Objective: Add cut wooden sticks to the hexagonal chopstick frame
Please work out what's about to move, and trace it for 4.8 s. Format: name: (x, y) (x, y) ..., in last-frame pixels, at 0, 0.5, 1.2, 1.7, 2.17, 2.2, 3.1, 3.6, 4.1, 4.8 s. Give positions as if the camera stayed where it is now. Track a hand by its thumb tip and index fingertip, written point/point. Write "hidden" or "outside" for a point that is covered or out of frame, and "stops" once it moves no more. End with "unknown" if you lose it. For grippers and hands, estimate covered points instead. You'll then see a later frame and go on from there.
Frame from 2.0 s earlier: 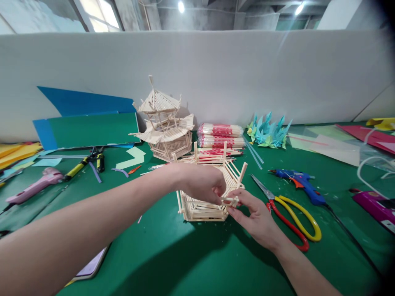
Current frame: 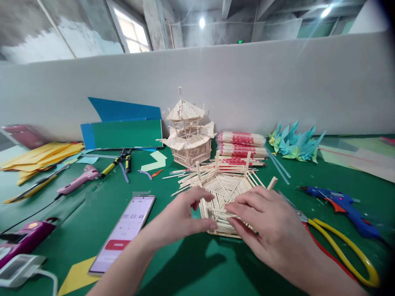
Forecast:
short cut wooden stick: (223, 214) (217, 210) (217, 211) (217, 212) (238, 215) (239, 214) (260, 217) (260, 217) (260, 217) (263, 216)
left hand: (217, 225)/(215, 200) (216, 214)/(217, 219) (216, 214)/(217, 219) (216, 215)/(218, 219) (215, 217)/(217, 207) (215, 217)/(218, 206) (251, 217)/(258, 219) (253, 218)/(256, 220) (252, 217)/(256, 219) (261, 215)/(258, 224)
right hand: (236, 217)/(228, 214) (224, 212)/(223, 218) (224, 212)/(225, 220) (224, 212)/(224, 219) (260, 219)/(255, 196) (263, 220)/(261, 196) (264, 224)/(254, 212) (264, 224)/(254, 213) (264, 224)/(253, 213) (265, 222)/(257, 219)

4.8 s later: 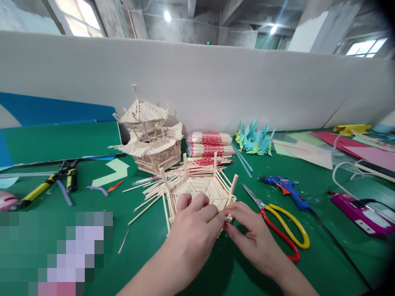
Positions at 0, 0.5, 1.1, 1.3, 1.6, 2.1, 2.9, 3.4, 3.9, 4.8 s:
short cut wooden stick: (226, 217) (226, 218) (206, 225) (206, 225) (205, 224) (204, 221) (204, 222) (204, 223) (227, 217) (227, 215)
left hand: (222, 218)/(221, 228) (221, 220)/(223, 225) (174, 240)/(171, 215) (173, 234)/(173, 215) (175, 228)/(177, 213) (174, 225)/(183, 209) (174, 225)/(182, 213) (179, 226)/(181, 201) (219, 220)/(225, 216) (218, 218)/(223, 226)
right hand: (226, 224)/(219, 223) (225, 224)/(219, 222) (230, 233)/(228, 211) (229, 229)/(226, 212) (225, 227)/(222, 213) (222, 223)/(219, 219) (221, 222)/(219, 223) (225, 227)/(221, 212) (229, 224)/(224, 215) (230, 222)/(221, 215)

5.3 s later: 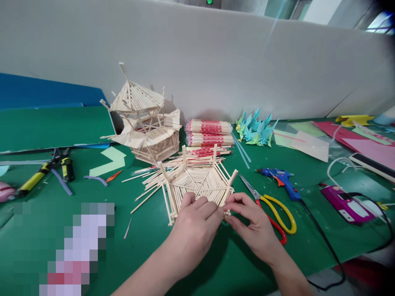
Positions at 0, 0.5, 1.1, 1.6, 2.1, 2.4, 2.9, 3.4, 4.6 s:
short cut wooden stick: (226, 212) (226, 212) (203, 223) (205, 220) (204, 219) stops
left hand: (218, 214)/(222, 220) (217, 215)/(221, 221) (185, 227)/(179, 198) (184, 230)/(183, 214) unknown
right hand: (227, 218)/(219, 212) (227, 217)/(219, 214) (229, 224)/(228, 201) (223, 229)/(223, 219) (227, 225)/(230, 205) (221, 219)/(221, 214) (221, 217)/(221, 215) (220, 218)/(220, 206) (216, 214)/(215, 218)

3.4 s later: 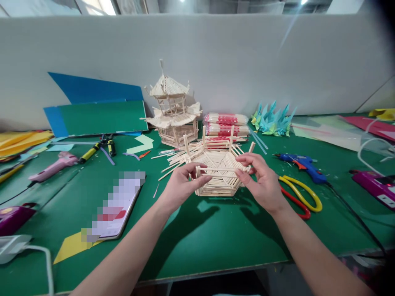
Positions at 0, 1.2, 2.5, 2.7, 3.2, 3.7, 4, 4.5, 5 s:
hexagonal chopstick frame: (217, 170) (217, 170) (217, 170) (217, 170) (217, 170) (215, 166) (215, 162) stops
scissors with red and yellow handles: (291, 189) (291, 189) (291, 189) (291, 189) (285, 186) (283, 183) stops
right hand: (238, 171)/(237, 163) (234, 168)/(233, 173) (247, 168)/(238, 170) (248, 169)/(239, 169) (291, 192)/(290, 186) (278, 187)/(278, 180) (249, 183)/(246, 176) (239, 184)/(231, 178) (235, 188)/(226, 183)

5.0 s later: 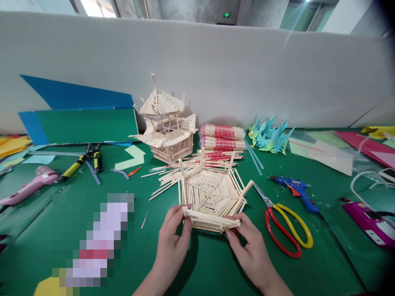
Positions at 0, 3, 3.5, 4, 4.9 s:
hexagonal chopstick frame: (212, 196) (217, 211) (217, 211) (217, 211) (218, 206)
short cut wooden stick: (212, 218) (249, 231) (249, 231) (249, 231) (248, 205)
long wooden chopstick: hidden (197, 198) (288, 253) (260, 295) (261, 216)
left hand: (189, 218)/(194, 212) (171, 250)/(170, 258) unknown

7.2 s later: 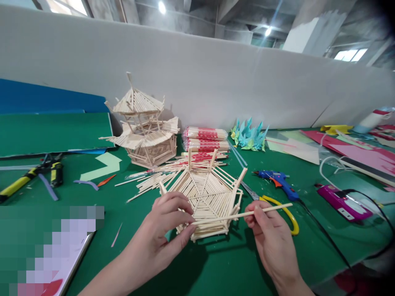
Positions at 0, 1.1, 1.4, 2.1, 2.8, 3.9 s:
long wooden chopstick: (242, 215) (247, 209) (241, 196) (247, 200) (246, 212) (244, 210)
left hand: (191, 223)/(196, 231) (193, 227)/(194, 235) (195, 225)/(195, 228) (194, 227)/(196, 220) (192, 228)/(197, 231) (194, 224)/(196, 233)
right hand: (255, 207)/(249, 210) (255, 204)/(251, 204) (252, 187)/(247, 191) (264, 191)/(258, 198) (254, 206)/(248, 208) (253, 203)/(247, 206)

